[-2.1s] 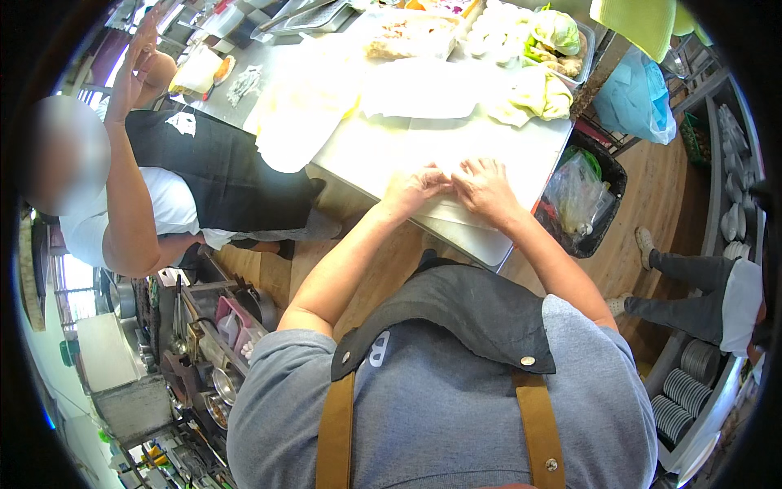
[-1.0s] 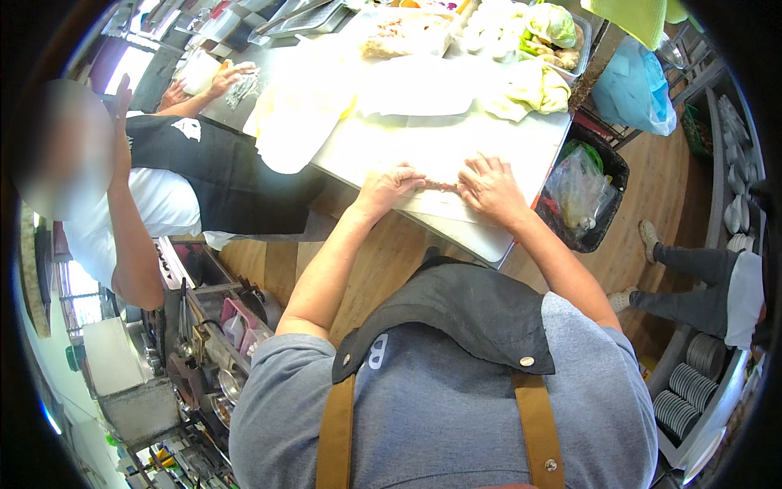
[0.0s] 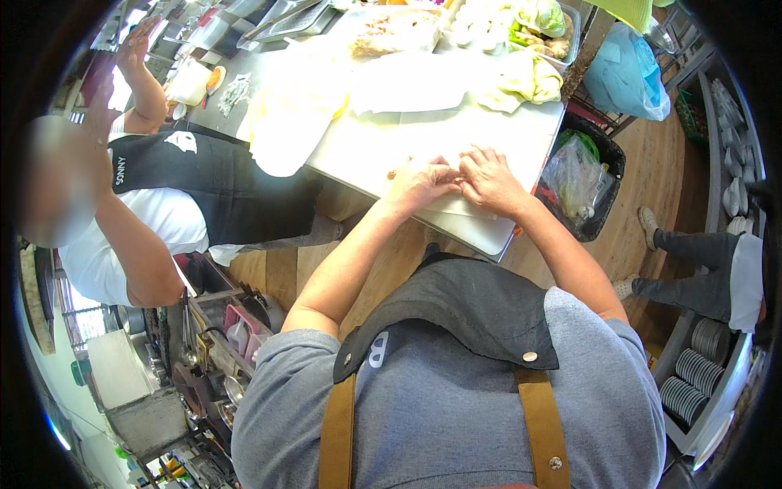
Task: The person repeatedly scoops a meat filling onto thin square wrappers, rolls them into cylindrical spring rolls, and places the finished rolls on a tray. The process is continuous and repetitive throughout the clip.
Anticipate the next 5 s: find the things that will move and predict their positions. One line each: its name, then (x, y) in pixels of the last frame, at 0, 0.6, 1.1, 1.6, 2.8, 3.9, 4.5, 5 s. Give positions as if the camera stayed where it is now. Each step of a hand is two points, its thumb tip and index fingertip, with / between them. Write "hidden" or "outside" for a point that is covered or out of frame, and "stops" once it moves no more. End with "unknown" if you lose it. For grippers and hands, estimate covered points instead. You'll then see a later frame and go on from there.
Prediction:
strip of minced meat filling: (447, 182) (429, 181) (426, 173) stops
left hand: (457, 189)/(456, 176) (401, 179)/(402, 169) (371, 115)/(362, 102) (390, 19)/(375, 17) (377, 30)/(367, 31) (386, 22)/(373, 24) (378, 26)/(373, 25) (386, 24)/(376, 22)
right hand: (464, 184)/(466, 171) (468, 182)/(467, 171) (501, 130)/(500, 111) (503, 139)/(504, 122) (499, 144)/(500, 128) (500, 144)/(501, 131) stops

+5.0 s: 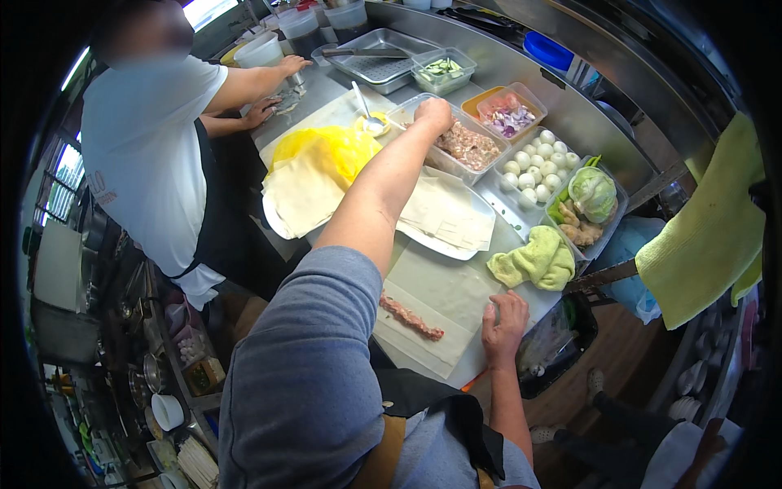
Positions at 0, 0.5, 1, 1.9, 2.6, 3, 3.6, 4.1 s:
small lump of minced meat: hidden hidden (446, 117) hidden (470, 284) (441, 334) stops
left hand: (450, 123)/(442, 115) (443, 126)/(439, 120) (462, 111)/(458, 108) (443, 122)/(437, 117) (460, 286)/(478, 268) (439, 331)/(450, 322) (438, 259)/(452, 257) (461, 122)/(460, 118)

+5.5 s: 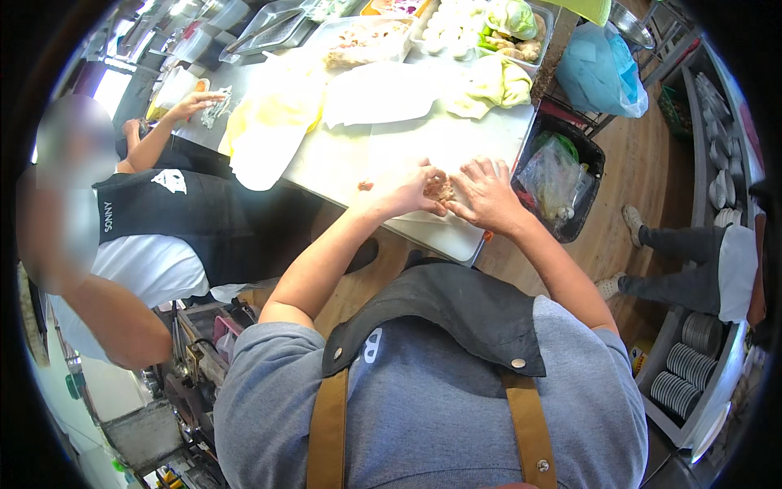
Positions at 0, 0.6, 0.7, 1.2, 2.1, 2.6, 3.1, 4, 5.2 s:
strip of minced meat filling: (430, 191) (428, 189) (369, 189) (367, 188) (371, 180) (429, 179) (432, 189) (413, 185) (409, 196)
left hand: (441, 207)/(441, 181) (439, 195)/(438, 183) (438, 194)/(439, 186) (437, 197)/(440, 187) (441, 186)/(444, 177) (428, 176)/(430, 170) (423, 190)/(424, 187) (409, 169)/(401, 164) (384, 83)/(385, 70)
right hand: (451, 202)/(456, 180) (452, 195)/(454, 181) (449, 194)/(452, 180) (448, 196)/(449, 182) (459, 185)/(458, 174) (446, 183)/(446, 170) (444, 192)/(448, 179) (452, 193)/(455, 179) (459, 198)/(462, 181)

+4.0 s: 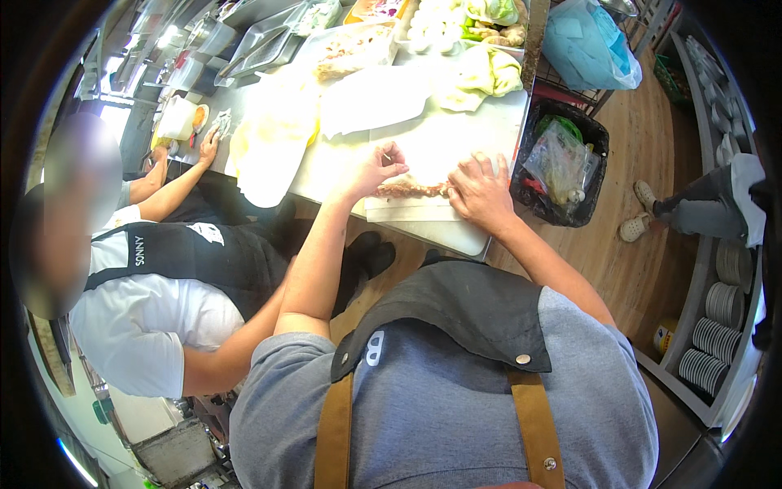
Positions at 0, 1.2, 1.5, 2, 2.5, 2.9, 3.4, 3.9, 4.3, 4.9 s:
strip of minced meat filling: (413, 189) (411, 200) (428, 194) (428, 194) (426, 195) (400, 198) (390, 200) (396, 201) (401, 206) (378, 214)
left hand: (407, 174)/(399, 169) (372, 92)/(371, 79) (436, 205)/(435, 181) (424, 199)/(425, 184) (433, 196)/(435, 185) (378, 176)/(377, 168) (378, 197)/(377, 187) (397, 198)/(395, 187) (407, 196)/(405, 186) (389, 207)/(387, 196)
right hand: (453, 192)/(455, 178) (460, 196)/(461, 180) (463, 194)/(461, 181) (460, 194)/(462, 181) (452, 193)/(455, 179) (453, 198)/(445, 175) (428, 206)/(413, 185) (449, 189)/(441, 168) (449, 186)/(445, 167) (459, 179)/(452, 165)

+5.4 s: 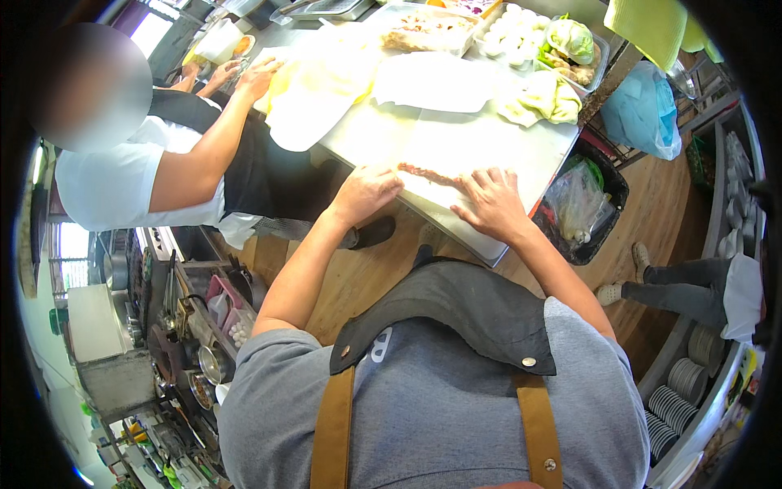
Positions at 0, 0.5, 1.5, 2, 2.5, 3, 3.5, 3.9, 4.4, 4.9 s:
thin square spring roll wrapper: (447, 161) (458, 152) (460, 150) (459, 154) (455, 159) (452, 158) (447, 161) stops
left hand: (397, 191)/(393, 184) (443, 183)/(447, 163) (451, 180)/(450, 169) (455, 193)/(462, 180) (439, 198)/(433, 182) (430, 190)/(425, 177) (488, 203)/(494, 195) (489, 199)/(489, 196) (493, 198)/(494, 193) (496, 201)/(493, 193)
right hand: (457, 202)/(463, 180) (468, 182)/(470, 177) (472, 192)/(468, 173) (491, 154)/(482, 150) (486, 193)/(485, 188) (457, 197)/(455, 190) (504, 163)/(490, 151) (499, 182)/(490, 166) (514, 183)/(505, 168) (507, 175)/(501, 165)

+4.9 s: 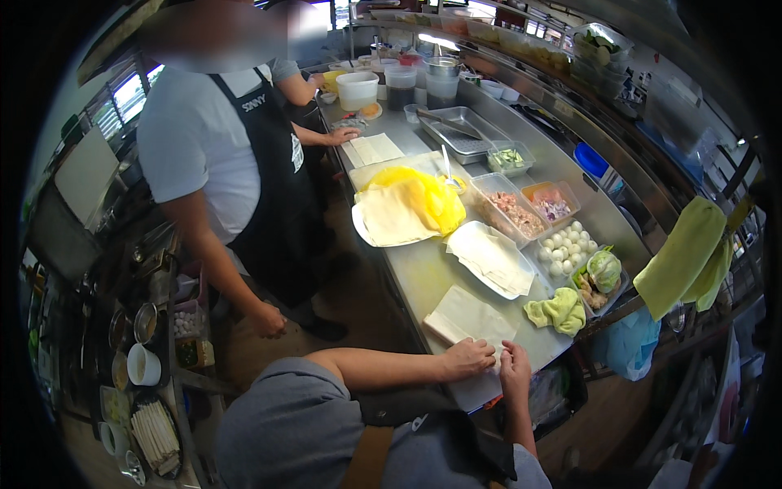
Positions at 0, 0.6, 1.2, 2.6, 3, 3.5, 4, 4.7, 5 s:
left hand: (486, 371)/(487, 364) (462, 357)/(461, 345) (454, 345)/(455, 334) (445, 341)/(451, 331) (430, 332)/(436, 326) (439, 322)/(440, 316) (444, 316)/(448, 310) (457, 307)/(462, 302) (454, 310)/(456, 298)
right hand: (506, 356)/(505, 346) (474, 357)/(475, 357) (468, 356)/(471, 351) (484, 368)/(482, 354) (476, 367)/(476, 354) (481, 354)/(478, 340) (480, 346)/(477, 332) (485, 331)/(484, 317) (485, 332)/(485, 319)

